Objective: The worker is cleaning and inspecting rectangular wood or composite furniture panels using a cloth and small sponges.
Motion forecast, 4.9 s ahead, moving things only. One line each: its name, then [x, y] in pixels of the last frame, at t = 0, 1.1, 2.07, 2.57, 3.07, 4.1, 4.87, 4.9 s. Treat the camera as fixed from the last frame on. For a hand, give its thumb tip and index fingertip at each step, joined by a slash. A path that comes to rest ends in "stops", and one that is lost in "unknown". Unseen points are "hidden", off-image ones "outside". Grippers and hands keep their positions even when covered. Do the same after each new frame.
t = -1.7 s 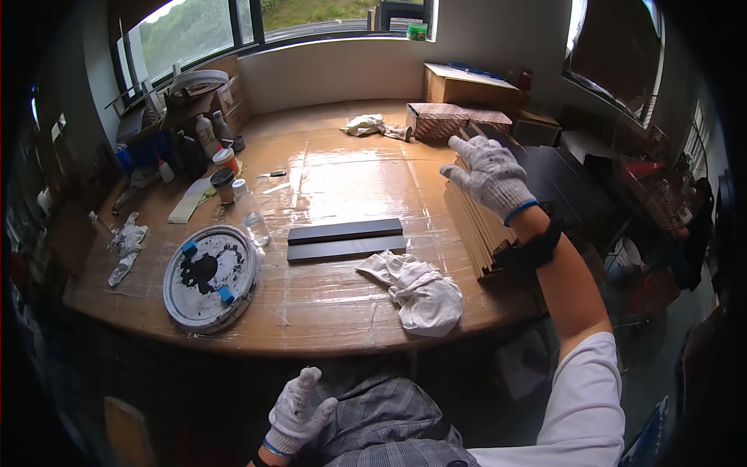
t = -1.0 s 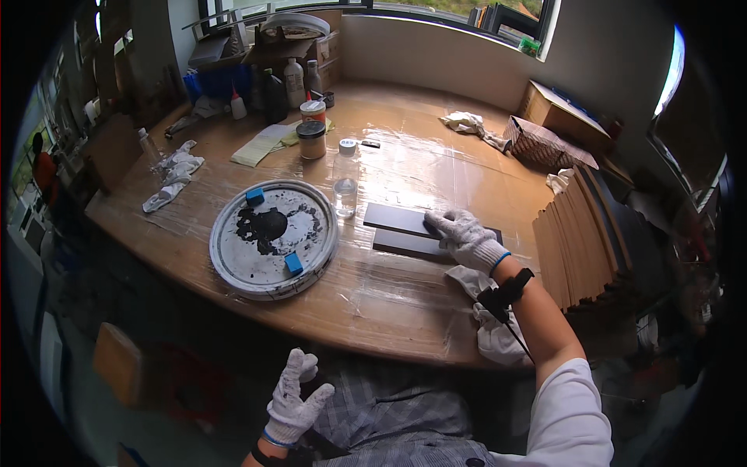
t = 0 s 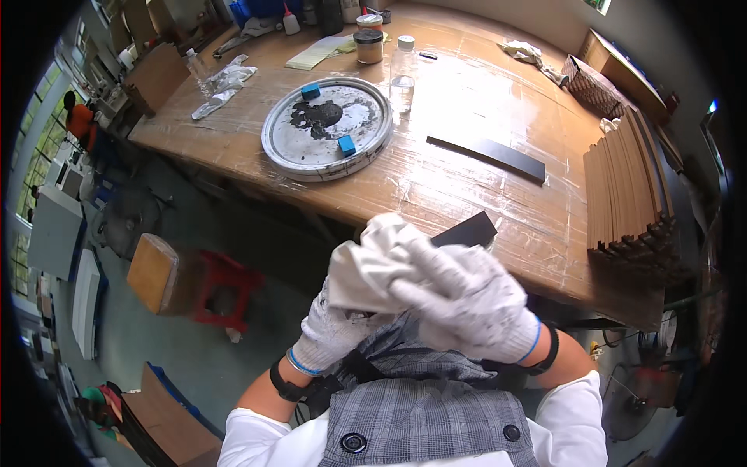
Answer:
black rectangular wood panel: [434, 248] [406, 247] [396, 258] [401, 268] [487, 250] [673, 188] hidden hidden
white wiping cloth: [379, 266] [521, 232] [516, 215] [528, 224] stops
left hand: [388, 318]/[367, 258] [373, 313]/[336, 254] [349, 321]/[326, 283] [364, 313]/[371, 287] [410, 332]/[441, 330] [377, 303]/[388, 275] [422, 199]/[413, 144] [427, 190]/[418, 138]
right hand: [421, 308]/[399, 279] [529, 214]/[527, 196] [513, 213]/[517, 176] [429, 279]/[400, 275] [487, 280]/[471, 247] [664, 196]/[667, 196] [528, 207]/[537, 160] [510, 210]/[520, 162]

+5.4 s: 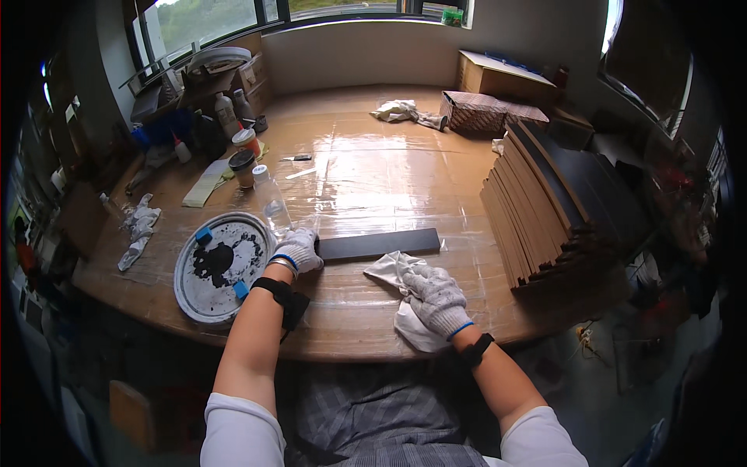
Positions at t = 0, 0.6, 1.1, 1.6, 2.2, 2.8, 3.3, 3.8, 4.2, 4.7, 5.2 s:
black rectangular wood panel: [376, 244] [328, 347] [330, 385] [313, 375] [314, 379] [326, 371] [337, 343] [305, 370] [307, 373] [455, 323] [607, 182]
white wiping cloth: [411, 301] [387, 326] [404, 330] [428, 307] [366, 343] [447, 284] [324, 371] [412, 264] [425, 262] stops
left hand: [319, 266]/[312, 240] [321, 387]/[277, 341] [308, 433]/[271, 405] [305, 424]/[259, 379] [318, 430]/[274, 397] [312, 429]/[274, 403] [309, 430]/[269, 402] [294, 431]/[255, 399] [316, 411]/[267, 381] [386, 437]/[397, 446] [331, 423]/[321, 403]
right hand: [409, 298]/[408, 279] [410, 316]/[395, 299] [400, 306]/[394, 291] [429, 276]/[425, 262] [351, 372]/[339, 339] [437, 285]/[427, 249] [325, 394]/[304, 374] [398, 273]/[401, 239] [338, 360]/[335, 368] [437, 369]/[451, 310] [602, 204]/[610, 184]

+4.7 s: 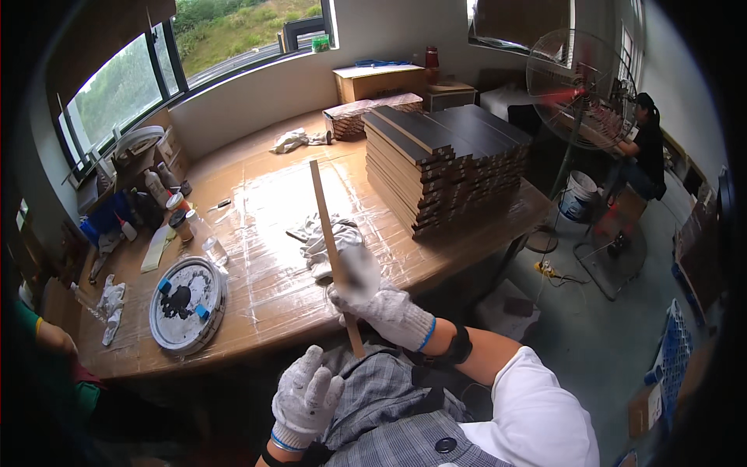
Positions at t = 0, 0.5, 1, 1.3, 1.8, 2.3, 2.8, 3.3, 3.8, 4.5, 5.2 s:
black rectangular wood panel: [334, 257] [465, 122] [450, 131] [440, 129] [433, 121] [438, 133] stops
left hand: [339, 384]/[329, 368] [300, 395]/[278, 370] [299, 393]/[276, 366] [300, 387]/[279, 359] [297, 392]/[272, 365] [298, 391]/[274, 364] [298, 393]/[274, 366] [295, 394]/[271, 369] [293, 405]/[265, 378] [260, 377]/[228, 350] [263, 274]/[265, 265]
right hand: [332, 294]/[341, 257] [463, 140]/[470, 122] [449, 140]/[452, 139] [437, 125]/[445, 121] [436, 130]/[446, 118] [440, 134]/[447, 139] [415, 142]/[434, 126] [407, 165]/[411, 156] [399, 289]/[404, 267] [395, 290]/[396, 264] [415, 298]/[417, 284]

